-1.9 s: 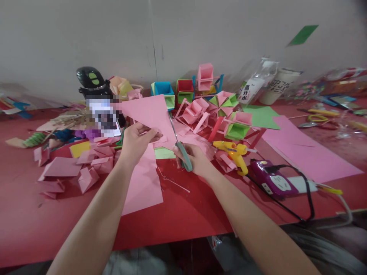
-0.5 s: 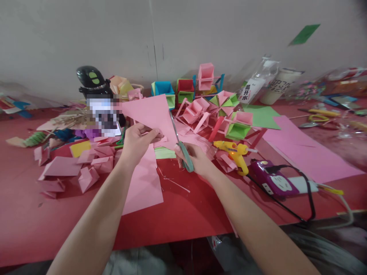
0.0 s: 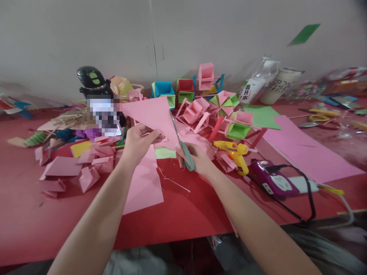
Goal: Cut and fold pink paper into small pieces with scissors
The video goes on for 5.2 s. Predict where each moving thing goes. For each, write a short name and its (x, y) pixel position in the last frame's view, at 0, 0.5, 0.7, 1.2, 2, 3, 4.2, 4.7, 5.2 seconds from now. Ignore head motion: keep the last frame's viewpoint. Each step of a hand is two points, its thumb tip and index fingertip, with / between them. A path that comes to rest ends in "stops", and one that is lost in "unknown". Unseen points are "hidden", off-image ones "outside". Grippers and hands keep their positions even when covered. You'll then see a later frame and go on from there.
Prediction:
pink paper square: (155, 117) (155, 118) (155, 118) (155, 118) (155, 117) (159, 120) stops
left hand: (163, 131)/(160, 132) (163, 131)/(161, 133) (164, 131)/(161, 132) (163, 131)/(160, 132) (161, 131)/(158, 132) (167, 134)/(163, 137) (169, 138)/(167, 138) (169, 138)/(167, 138) (162, 129)/(160, 139)

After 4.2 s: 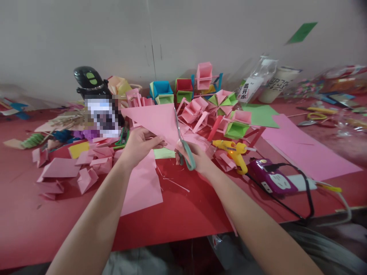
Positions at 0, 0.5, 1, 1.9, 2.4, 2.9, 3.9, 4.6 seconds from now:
left hand: (168, 138)/(165, 139) (167, 138)/(165, 138) (160, 129)/(158, 139) (162, 130)/(161, 139) (162, 131)/(160, 139) (168, 136)/(164, 145) (168, 137)/(165, 146) (158, 127)/(152, 139)
right hand: (175, 145)/(178, 155) (174, 145)/(178, 155) (173, 146)/(179, 157) (172, 146)/(180, 157) (175, 145)/(179, 157) (177, 140)/(180, 156) (174, 143)/(181, 153) (188, 148)/(191, 143)

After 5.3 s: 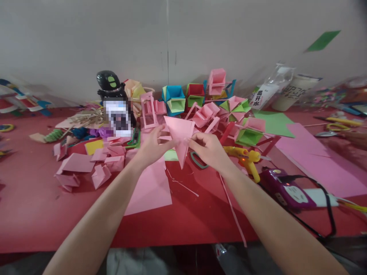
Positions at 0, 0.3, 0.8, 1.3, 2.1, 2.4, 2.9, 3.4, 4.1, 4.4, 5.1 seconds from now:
pink paper square: (181, 135) (179, 145) (175, 138) (177, 147) (179, 165) (181, 162) (184, 167) (181, 173) stops
left hand: (178, 140)/(171, 129) (183, 158)/(176, 135) (167, 144)/(163, 130) (166, 149)/(165, 138) (172, 155)/(168, 159) (179, 160)/(179, 150) (188, 164)/(188, 154) (183, 150)/(177, 155) (180, 151)/(178, 146) (180, 149)/(178, 146) (179, 148)/(177, 142)
right hand: (184, 139)/(191, 150) (177, 147)/(188, 157) (193, 138)/(193, 143) (187, 148)/(188, 146) (190, 152)/(187, 155) (196, 136)/(189, 138) (190, 144)/(195, 133) (182, 152)/(186, 158) (183, 149)/(196, 159) (183, 148)/(196, 160) (181, 149)/(188, 158)

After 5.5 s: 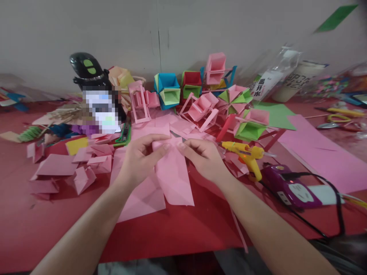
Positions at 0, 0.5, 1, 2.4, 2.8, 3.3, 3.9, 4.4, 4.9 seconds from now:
pink paper square: (174, 173) (173, 173) (178, 167) (177, 170) (177, 163) (181, 150) (189, 143) (192, 140) (170, 141)
left hand: (170, 145)/(169, 138) (170, 145)/(169, 138) (168, 140)/(166, 139) (159, 134)/(157, 148) (165, 137)/(161, 152) (176, 147)/(169, 155) (181, 151)/(167, 161) (185, 158)/(177, 162) (166, 140)/(166, 138)
right hand: (175, 146)/(186, 158) (178, 144)/(187, 159) (182, 140)/(190, 153) (181, 142)/(187, 154) (185, 138)/(190, 150) (195, 131)/(198, 143) (206, 125)/(203, 136) (209, 123)/(207, 134) (185, 139)/(184, 129)

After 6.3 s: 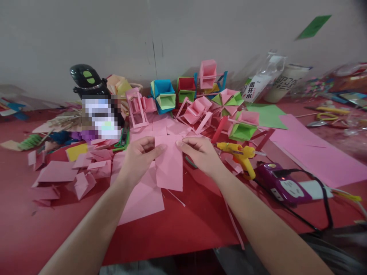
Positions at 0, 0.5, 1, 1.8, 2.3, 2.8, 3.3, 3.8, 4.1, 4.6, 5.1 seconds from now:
pink paper square: (169, 162) (168, 161) (168, 161) (169, 163) (171, 164) (172, 162) (172, 162) (172, 162) (173, 160) (175, 158) (178, 150)
left hand: (167, 148)/(164, 146) (167, 148)/(164, 143) (167, 148)/(163, 144) (161, 142)/(157, 146) (146, 133)/(152, 137) (131, 135)/(117, 117) (131, 135)/(117, 118) unknown
right hand: (174, 142)/(188, 155) (174, 143)/(189, 155) (177, 142)/(190, 154) (177, 143)/(187, 156) (178, 142)/(187, 154) (180, 140)/(192, 152) (181, 139)/(193, 151) (179, 138)/(193, 151) (181, 138)/(192, 151) (184, 136)/(192, 149) (190, 132)/(192, 144)

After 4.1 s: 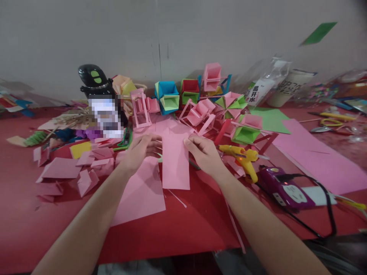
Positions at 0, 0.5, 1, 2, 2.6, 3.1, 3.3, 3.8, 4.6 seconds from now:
pink paper square: (176, 160) (178, 159) (181, 151) (185, 146) (179, 150) (174, 156) (173, 159) (173, 162) (180, 151)
left hand: (155, 133)/(161, 141) (169, 145)/(166, 154) (173, 147)/(169, 156) (176, 151)/(171, 159) (172, 149)/(167, 157) (168, 145)/(164, 153) (166, 145)/(161, 153) (164, 142)/(161, 149) (173, 147)/(168, 157)
right hand: (185, 139)/(195, 152) (188, 138)/(196, 150) (194, 134)/(196, 146) (201, 129)/(200, 140) (191, 135)/(194, 147) (185, 138)/(190, 151) (184, 139)/(189, 152) (181, 141)/(186, 154) (193, 134)/(193, 144)

